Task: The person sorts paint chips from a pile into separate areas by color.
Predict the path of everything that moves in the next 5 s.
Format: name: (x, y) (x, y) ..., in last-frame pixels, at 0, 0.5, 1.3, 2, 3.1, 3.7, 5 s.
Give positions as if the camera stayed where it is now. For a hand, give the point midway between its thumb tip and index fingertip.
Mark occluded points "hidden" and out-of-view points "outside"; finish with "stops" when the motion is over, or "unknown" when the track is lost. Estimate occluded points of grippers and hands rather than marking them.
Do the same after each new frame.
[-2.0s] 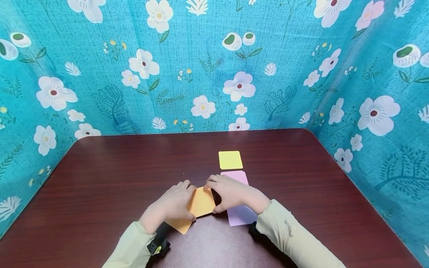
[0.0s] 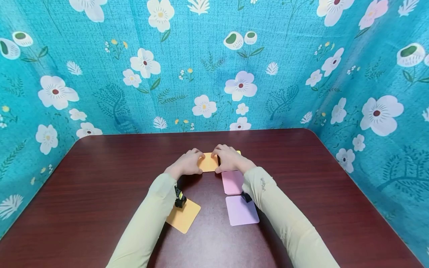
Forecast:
orange paint chip: (183, 215) (183, 215) (183, 215) (183, 215) (187, 214) (191, 211) (191, 213)
left hand: (207, 165) (207, 165) (203, 169) (193, 187) (188, 213) stops
right hand: (217, 164) (217, 163) (217, 162) (210, 177) (199, 214) (200, 215) (202, 213)

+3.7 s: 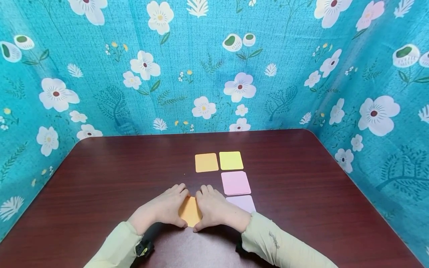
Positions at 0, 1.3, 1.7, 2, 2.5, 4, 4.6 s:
orange paint chip: (190, 211) (191, 212) (192, 212) (191, 213) (191, 211) (205, 172) (205, 164)
left hand: (192, 212) (191, 214) (191, 214) (192, 214) (192, 213) (204, 172) (206, 164)
right hand: (200, 215) (202, 214) (202, 216) (202, 216) (203, 215) (214, 174) (214, 166)

